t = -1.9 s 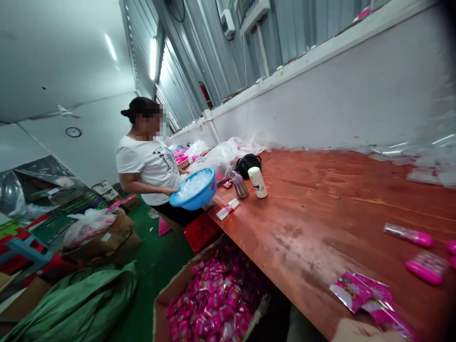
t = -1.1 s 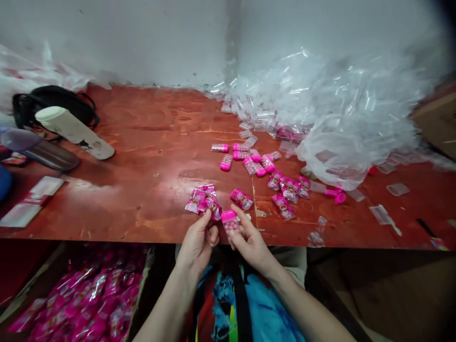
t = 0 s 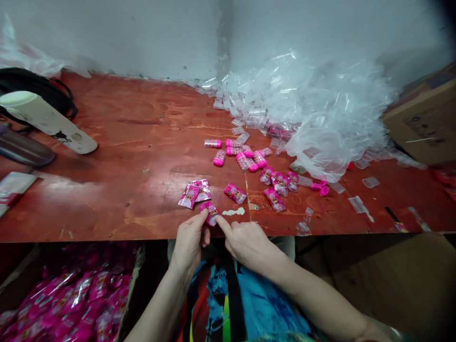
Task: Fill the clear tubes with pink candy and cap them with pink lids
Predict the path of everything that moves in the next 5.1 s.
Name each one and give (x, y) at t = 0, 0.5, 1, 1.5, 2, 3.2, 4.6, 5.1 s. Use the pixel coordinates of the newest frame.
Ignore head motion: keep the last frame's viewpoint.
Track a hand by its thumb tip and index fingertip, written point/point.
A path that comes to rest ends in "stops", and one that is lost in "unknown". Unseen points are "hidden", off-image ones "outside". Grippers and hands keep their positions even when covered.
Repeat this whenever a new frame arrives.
pink-capped candy tube: hidden hidden hidden hidden hidden (210, 180) (185, 237) (68, 328)
pink foil pouch: (209, 212) (214, 208) (199, 180) (233, 159) (154, 165) (193, 174) hidden outside
left hand: (209, 209)/(210, 228) (211, 206)/(209, 228) (197, 173)/(194, 192) (234, 153)/(236, 158) (151, 162)/(156, 162) (188, 174)/(193, 172) (183, 208)/(196, 204) outside
right hand: (228, 236)/(217, 218) (229, 236)/(213, 217) (221, 201)/(207, 188) (246, 152)/(250, 138) (211, 144)/(209, 132) (214, 188)/(210, 165) (183, 237)/(177, 225) outside/(80, 321)

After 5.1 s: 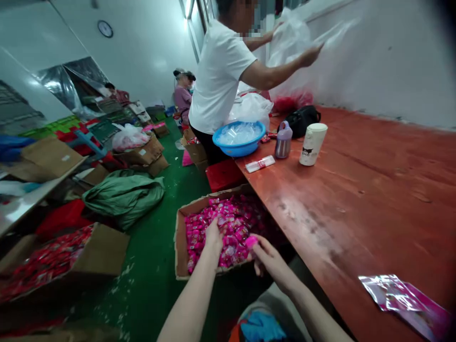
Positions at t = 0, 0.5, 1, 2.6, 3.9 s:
pink-capped candy tube: (252, 244) (346, 241) outside outside hidden
pink foil pouch: (220, 223) (293, 250) (314, 196) outside outside
left hand: (225, 219)/(227, 222) (297, 242)/(293, 255) (319, 190)/(326, 193) outside outside

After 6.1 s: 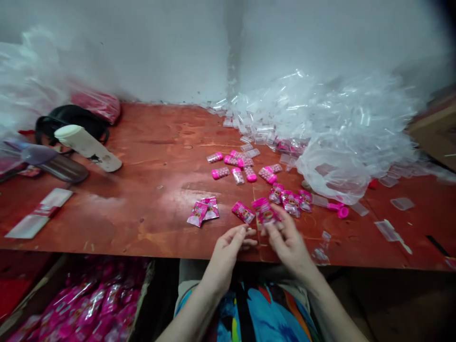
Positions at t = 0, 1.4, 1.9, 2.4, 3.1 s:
pink foil pouch: (264, 213) (277, 195) stops
pink foil pouch: (197, 214) (186, 219) (188, 217) (190, 215) (185, 225)
left hand: (243, 228)/(249, 230) (186, 225)/(184, 224) unknown

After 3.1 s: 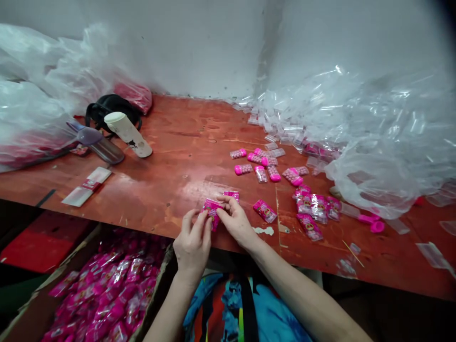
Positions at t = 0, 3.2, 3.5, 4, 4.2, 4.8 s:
pink foil pouch: (212, 212) (199, 224) (197, 229) (227, 213) (249, 214) (255, 207)
pink-capped candy tube: (261, 174) hidden (225, 225) (244, 220) (254, 222) (268, 220)
left hand: (208, 220)/(207, 210) (193, 219)/(201, 224) (196, 228)/(206, 235) (233, 212)/(235, 227) (246, 211)/(248, 227) (258, 211)/(253, 222)

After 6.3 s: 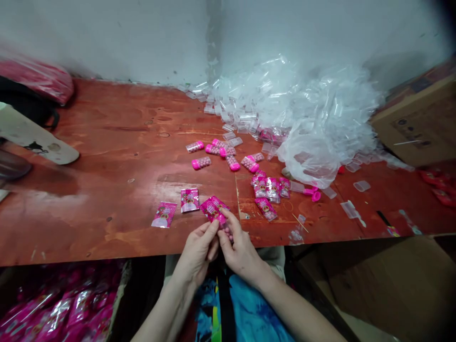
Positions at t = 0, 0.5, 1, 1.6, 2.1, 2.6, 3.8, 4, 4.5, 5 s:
pink foil pouch: (212, 210) (207, 211) (212, 213) (219, 223) (248, 196) stops
pink foil pouch: (164, 215) (164, 215) (164, 215) (164, 215) (167, 213) (177, 223) (175, 223) (173, 223) (164, 202) (167, 202)
pink-capped candy tube: (201, 162) (201, 162) (201, 162) (201, 162) (201, 162) (201, 162) (201, 162) (201, 162) (198, 164) (207, 178)
left hand: (219, 220)/(222, 232) (216, 221)/(219, 235) (219, 225)/(225, 236) (223, 224)/(224, 220) (162, 225)/(164, 215) (171, 234)/(173, 222) (177, 225)/(179, 234) (179, 221)/(175, 242) (165, 202)/(162, 217) (162, 203)/(162, 207)
right hand: (220, 233)/(221, 211) (221, 237)/(221, 215) (224, 230)/(223, 213) (227, 233)/(225, 215) (202, 227)/(196, 214) (178, 221)/(178, 207) (181, 227)/(178, 212) (185, 224)/(176, 214) (194, 161)/(195, 160) (210, 180)/(200, 173)

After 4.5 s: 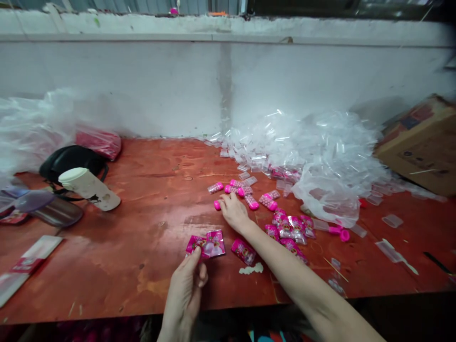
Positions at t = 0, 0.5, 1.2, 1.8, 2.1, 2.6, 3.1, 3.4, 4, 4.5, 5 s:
pink foil pouch: (197, 246) (198, 245) (208, 242) (223, 250) (223, 246) (233, 251) (230, 254) (236, 255) (232, 263) (238, 265) (233, 259)
pink-capped candy tube: (221, 203) (230, 217) (229, 235) (239, 256) (237, 258) (243, 263) (241, 269) (245, 271) (245, 281) (246, 278) (247, 276)
left hand: (203, 247)/(198, 263) (197, 246)/(197, 251) (209, 241)/(207, 251) (236, 252)/(233, 259) (235, 249)/(232, 265) (242, 253)/(245, 270) (239, 259)/(240, 274) (242, 261)/(248, 277) (243, 265)/(243, 285) (246, 269)/(248, 284) (247, 275)/(249, 276)
right hand: (221, 203)/(220, 201) (234, 220)/(224, 213) (230, 236)/(223, 224) (237, 267)/(233, 241) (242, 269)/(237, 243) (246, 267)/(236, 247) (245, 286)/(240, 253) (247, 287)/(242, 252) (250, 294)/(240, 261) (246, 291)/(243, 261) (253, 286)/(243, 262)

